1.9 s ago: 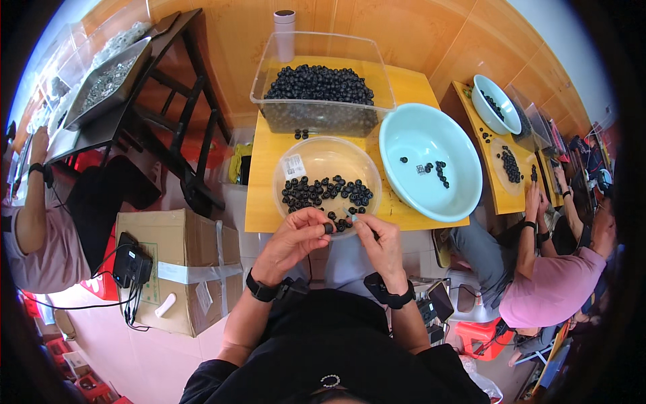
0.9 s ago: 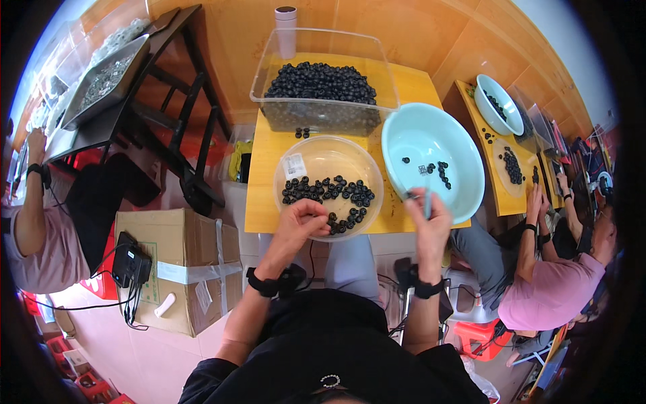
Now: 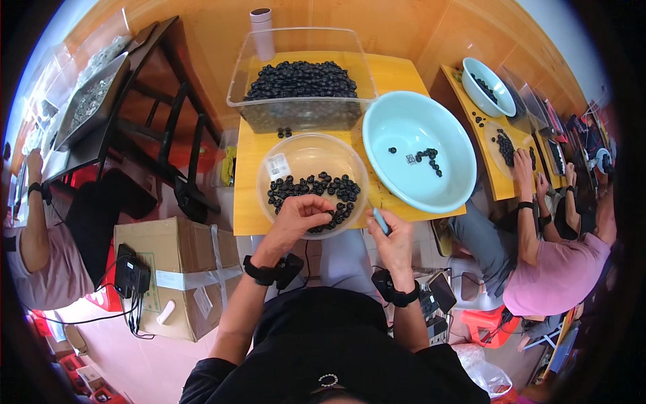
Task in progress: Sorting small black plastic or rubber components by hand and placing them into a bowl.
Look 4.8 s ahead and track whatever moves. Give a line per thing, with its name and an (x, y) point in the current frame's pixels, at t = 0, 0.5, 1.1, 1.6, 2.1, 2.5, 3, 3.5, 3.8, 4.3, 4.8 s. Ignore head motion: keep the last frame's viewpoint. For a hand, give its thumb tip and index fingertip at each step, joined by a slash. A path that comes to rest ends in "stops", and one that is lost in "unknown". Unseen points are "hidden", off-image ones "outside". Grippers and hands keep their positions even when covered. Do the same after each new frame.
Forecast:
light blue craft knife: (381, 220) (342, 229) (329, 233) (328, 233) (339, 214) (342, 224) (336, 230) (431, 181) (404, 204) (374, 221) (337, 229)
small black component: (332, 213) (314, 220) (315, 222) (314, 222) (309, 233) (312, 231) (318, 234) (410, 170) hidden hidden hidden
small black component: hidden hidden hidden hidden hidden hidden hidden hidden hidden (324, 204) (319, 219)
left hand: (328, 219)/(328, 207) (307, 221)/(311, 212) (305, 222)/(310, 214) (304, 221)/(308, 215) (302, 230)/(306, 223) (305, 231)/(305, 222) (311, 236)/(309, 228) (307, 211)/(308, 206) (322, 212)/(324, 204) (323, 211)/(323, 200) (310, 221)/(313, 211)
right hand: (368, 221)/(369, 213) (335, 231)/(338, 224) (325, 238)/(330, 228) (325, 237)/(330, 228) (337, 221)/(340, 214) (329, 229)/(329, 220) (318, 239)/(318, 228) (407, 182)/(413, 167) (393, 202)/(398, 191) (361, 222)/(361, 216) (334, 234)/(337, 221)

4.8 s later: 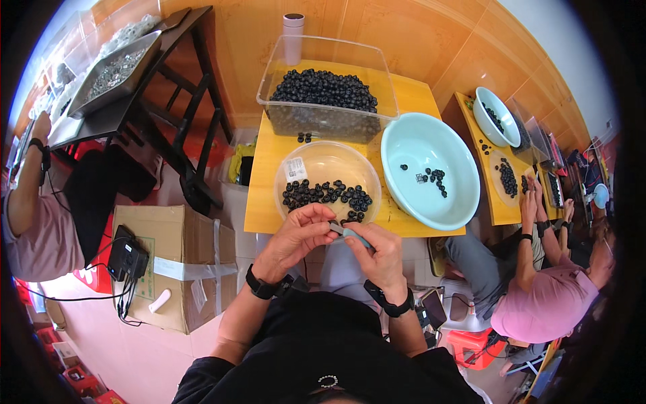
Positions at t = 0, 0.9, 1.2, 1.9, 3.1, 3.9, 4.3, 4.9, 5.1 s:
light blue craft knife: (350, 234) (346, 239) (341, 234) (355, 235) (434, 216) (394, 235) (363, 232) (349, 236) (351, 235)
small black component: (334, 223) (332, 230) (328, 226) (334, 238) hidden hidden hidden hidden hidden
small black component: hidden hidden hidden hidden (295, 196) (322, 201) (328, 217) (334, 225) (336, 225)
left hand: (325, 224)/(329, 215) (322, 229)/(327, 222) (319, 228)/(323, 221) (326, 237)/(325, 229) (293, 201)/(296, 191) (316, 199)/(322, 192) (319, 219)/(330, 205) (327, 228)/(331, 218) (327, 227)/(331, 216)
right hand: (347, 239)/(351, 227) (343, 244)/(347, 232) (342, 236)/(345, 227) (334, 242)/(334, 232) (424, 210)/(430, 199) (386, 234)/(388, 229) (359, 233)/(360, 224) (347, 240)/(351, 229) (348, 239)/(352, 228)

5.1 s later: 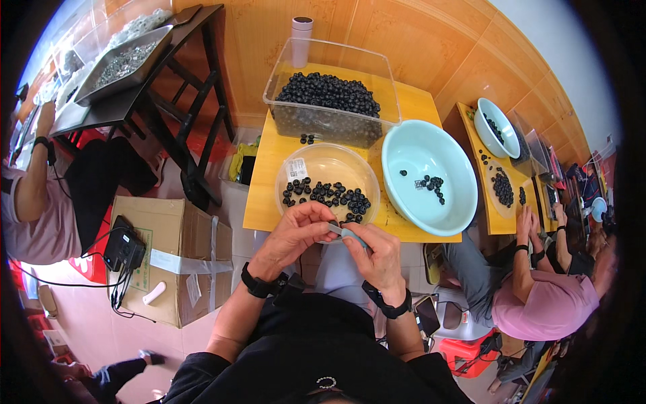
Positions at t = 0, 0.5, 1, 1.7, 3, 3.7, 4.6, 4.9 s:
light blue craft knife: (348, 235) (369, 215) (348, 233) (369, 214) (338, 264) (369, 252) (460, 288) (361, 319)
small black component: (334, 224) (334, 239) (335, 223) (327, 232) hidden hidden hidden hidden
black cable: hidden hidden hidden hidden (297, 259) (325, 230) (379, 272) (330, 309)
left hand: (325, 226)/(330, 216) (327, 234)/(331, 228) (326, 222)/(328, 216) (321, 231)/(322, 224) (343, 95)/(344, 83) outside (371, 56)/(404, 19) (140, 82)/(180, 34)
right hand: (345, 239)/(349, 228) (367, 220)/(369, 213) (345, 238)/(350, 226) (368, 218)/(370, 214) (332, 267)/(338, 246) (376, 259)/(375, 249) (458, 284)/(471, 271) (363, 322)/(361, 310)

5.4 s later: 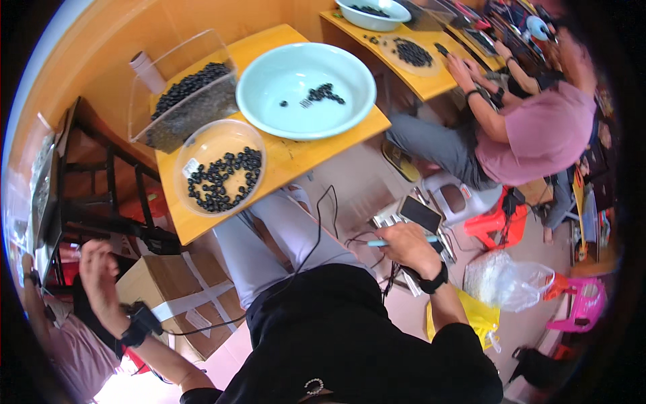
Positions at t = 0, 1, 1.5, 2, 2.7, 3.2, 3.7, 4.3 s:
light blue craft knife: (382, 242) (289, 169) (312, 179) (300, 183) (278, 173) (240, 185) (242, 185) (260, 151)
small black component: hidden hidden hidden hidden (211, 176) (222, 181) (223, 182) (225, 193)
left hand: (95, 253)/(99, 244) (207, 212)/(192, 200) (198, 198)/(193, 188) (224, 174)/(223, 166) (204, 182)/(208, 169) (213, 185)/(218, 175) (215, 186)/(218, 177) (217, 193)/(222, 186)
right hand: (387, 247)/(380, 238) (276, 179)/(278, 160) (300, 182)/(299, 178) (291, 185)/(289, 179) (270, 175)/(266, 169) (241, 192)/(236, 178) (242, 193)/(236, 178) (258, 157)/(258, 147)

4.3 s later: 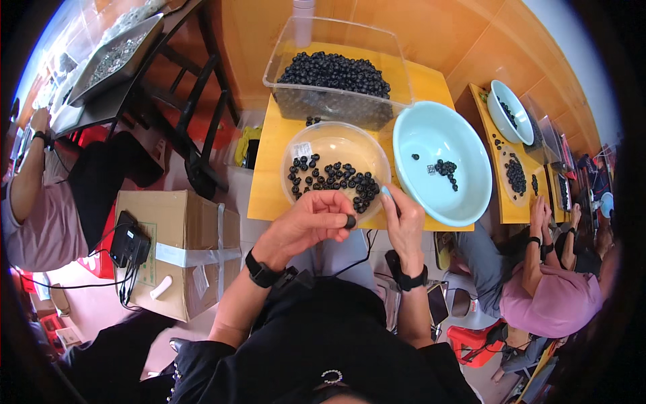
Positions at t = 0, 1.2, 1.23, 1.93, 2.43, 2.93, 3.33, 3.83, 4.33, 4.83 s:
light blue craft knife: (387, 193) (378, 236) (381, 236) (425, 217) (403, 219) (355, 212) (357, 212) (361, 205) (373, 216) (444, 199)
small black component: (349, 221) (358, 238) (360, 237) hidden hidden hidden hidden hidden hidden hidden
small black component: hidden hidden hidden hidden (335, 168) (341, 198) (344, 200) (340, 207) (346, 211) (433, 189)
left hand: (344, 218)/(348, 211) (350, 233)/(349, 226) (349, 230)/(348, 223) (330, 174)/(333, 168) (331, 172)/(333, 166) (332, 197)/(338, 188) (335, 200)/(337, 192) (334, 206)/(336, 200) (338, 208)/(337, 202) (331, 201)/(331, 199)
right hand: (383, 198)/(386, 187) (352, 243)/(354, 236) (357, 241)/(358, 233) (413, 211)/(416, 203) (392, 217)/(395, 209) (352, 218)/(354, 203) (354, 219)/(357, 204) (361, 212)/(363, 200) (355, 219)/(359, 203) (427, 197)/(433, 186)

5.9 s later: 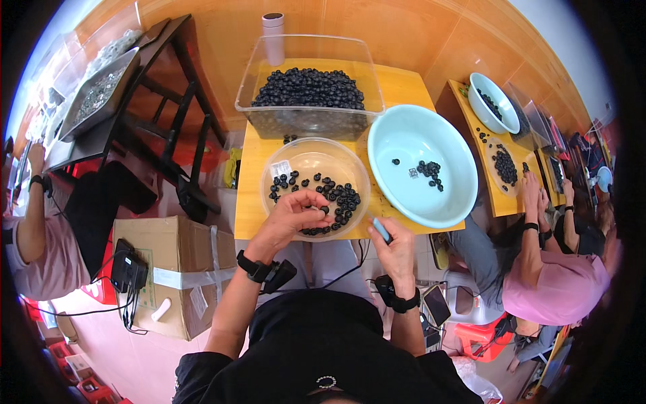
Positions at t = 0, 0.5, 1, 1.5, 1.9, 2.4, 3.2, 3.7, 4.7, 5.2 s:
light blue craft knife: (382, 230) (340, 231) (339, 231) (363, 214) (349, 235) (431, 195) (393, 224) (382, 226) (333, 230) (331, 229)
small black component: (324, 210) (323, 220) (324, 220) (322, 239) (328, 231) (421, 186) hidden hidden hidden hidden
left hand: (323, 215)/(326, 206) (317, 223)/(320, 213) (316, 222)/(318, 214) (314, 234)/(316, 227) (320, 230)/(318, 221) (309, 213)/(311, 209) (310, 223)/(311, 216) (311, 221)/(313, 217) (309, 221)/(311, 212) (306, 221)/(306, 216)
right hand: (373, 228)/(377, 220) (335, 237)/(339, 226) (334, 236)/(339, 225) (357, 219)/(361, 213) (332, 239)/(336, 222) (414, 196)/(421, 183) (384, 222)/(387, 214) (374, 225)/(375, 218) (327, 236)/(331, 225) (324, 235)/(329, 225)

